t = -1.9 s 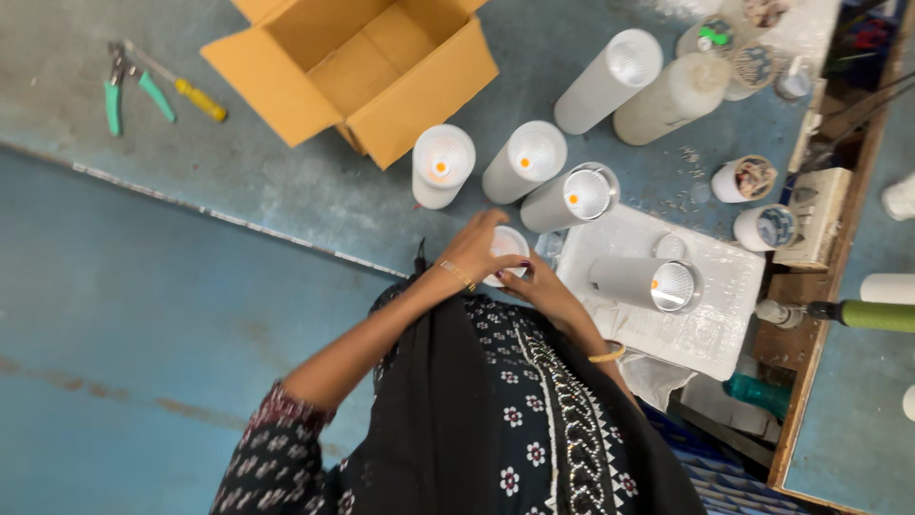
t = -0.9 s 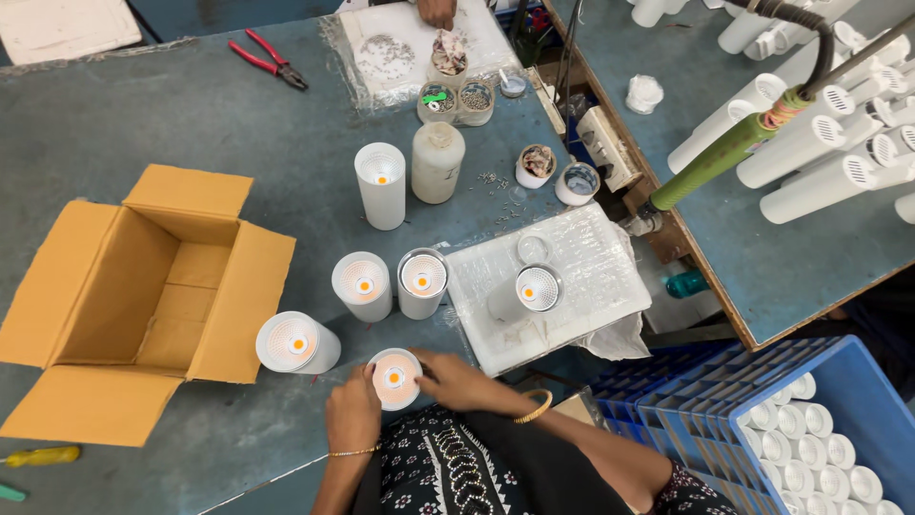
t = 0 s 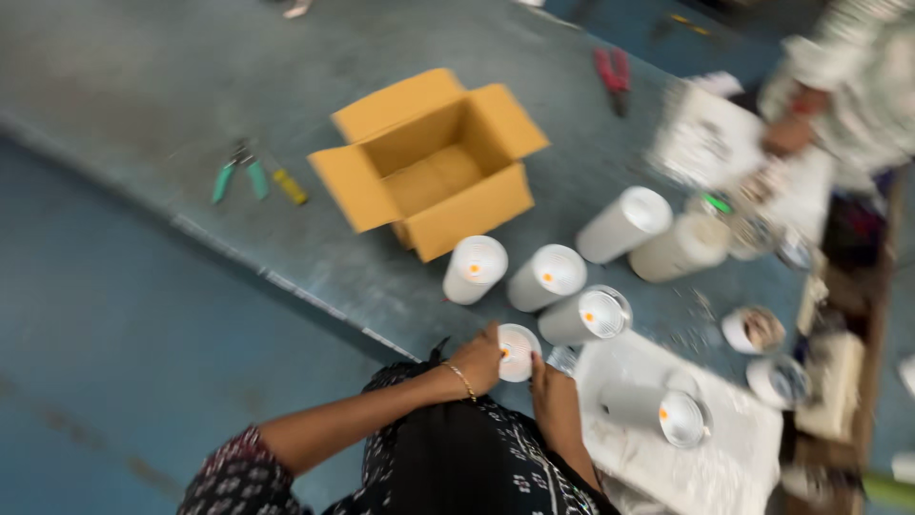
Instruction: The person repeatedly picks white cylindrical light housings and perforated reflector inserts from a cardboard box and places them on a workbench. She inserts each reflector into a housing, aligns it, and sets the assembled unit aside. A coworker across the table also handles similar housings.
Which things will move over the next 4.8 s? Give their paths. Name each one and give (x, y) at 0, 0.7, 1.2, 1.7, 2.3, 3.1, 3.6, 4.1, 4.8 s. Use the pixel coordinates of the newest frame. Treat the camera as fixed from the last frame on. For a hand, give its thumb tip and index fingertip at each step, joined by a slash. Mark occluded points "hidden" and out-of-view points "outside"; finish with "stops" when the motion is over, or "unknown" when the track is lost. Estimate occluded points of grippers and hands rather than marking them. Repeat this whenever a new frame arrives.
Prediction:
white cylindrical light housing: (513, 352) (514, 350) (514, 355) (504, 356) (497, 358) (497, 358) (512, 351) (734, 281) (649, 278)
left hand: (496, 353)/(492, 331) (506, 358)/(493, 328) (506, 343)/(492, 336) (491, 342)/(486, 334) (480, 357)/(478, 333) (487, 337)/(479, 338) (449, 304)/(465, 321) (519, 332)/(520, 318) (581, 365)/(561, 299)
right hand: (531, 358)/(530, 380) (542, 345)/(541, 370) (530, 362)/(530, 365) (525, 356)/(528, 377) (519, 349)/(527, 364) (510, 367)/(519, 338) (506, 376)/(546, 321) (717, 305)/(802, 273) (662, 314)/(700, 284)

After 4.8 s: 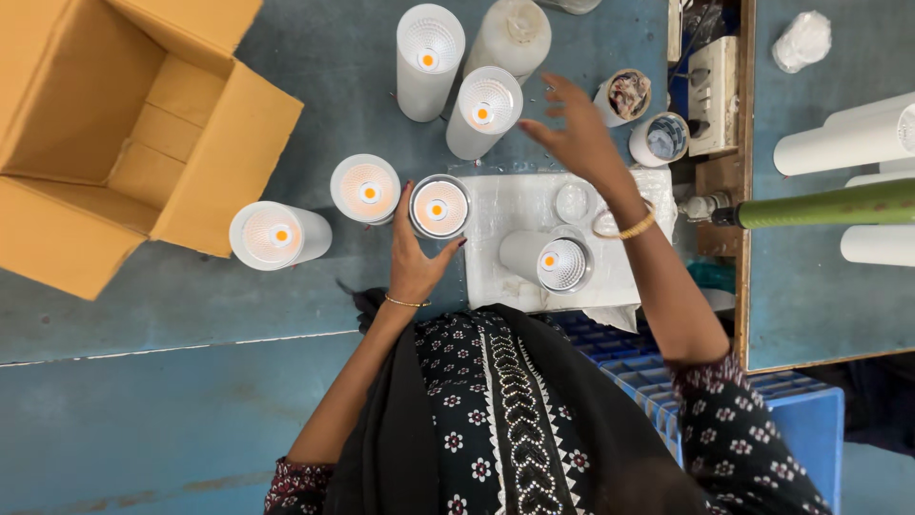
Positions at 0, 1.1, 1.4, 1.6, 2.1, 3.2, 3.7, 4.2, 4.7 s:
white cylindrical light housing: (436, 210) (410, 290) (409, 291) (409, 290) (413, 283) stops
left hand: (462, 241)/(407, 188) (445, 307)/(418, 249) (443, 305)/(417, 247) (445, 305)/(420, 247) (450, 304)/(425, 245) (447, 308)/(425, 245) (434, 307)/(415, 243) (428, 305)/(410, 243) (417, 305)/(398, 245)
right hand: (519, 137)/(546, 77) (444, 315)/(421, 245) (445, 320)/(428, 251) (443, 319)/(426, 249) (428, 286)/(467, 243) (427, 298)/(450, 234) (407, 285)/(446, 245) (418, 300)/(429, 243) (500, 237)/(528, 207)

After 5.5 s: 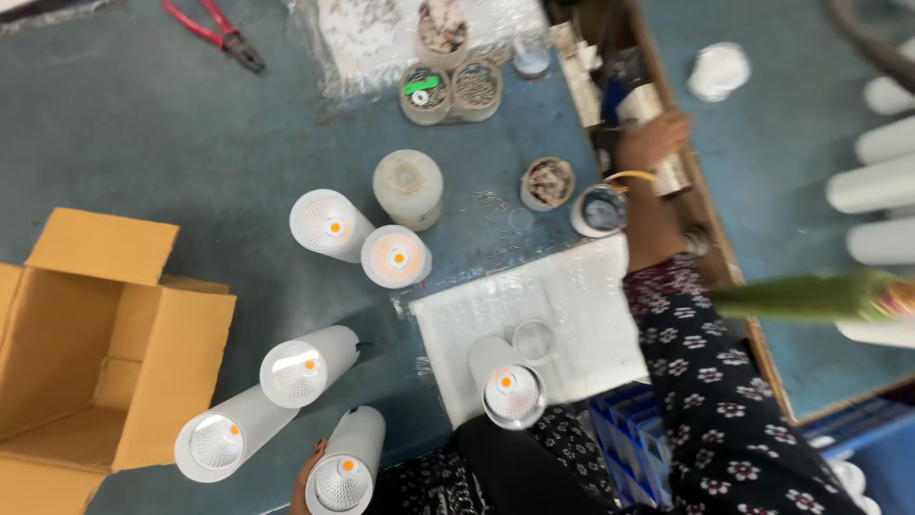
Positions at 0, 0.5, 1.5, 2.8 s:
white cylindrical light housing: (346, 461) (343, 456) (359, 408) (365, 412)
left hand: (371, 460)/(330, 412) (361, 457)/(319, 408) (355, 440)/(335, 380) (344, 412)/(338, 385)
right hand: (619, 111)/(693, 80) (642, 130)/(706, 96) (392, 395)/(387, 364) (381, 398)/(369, 377)

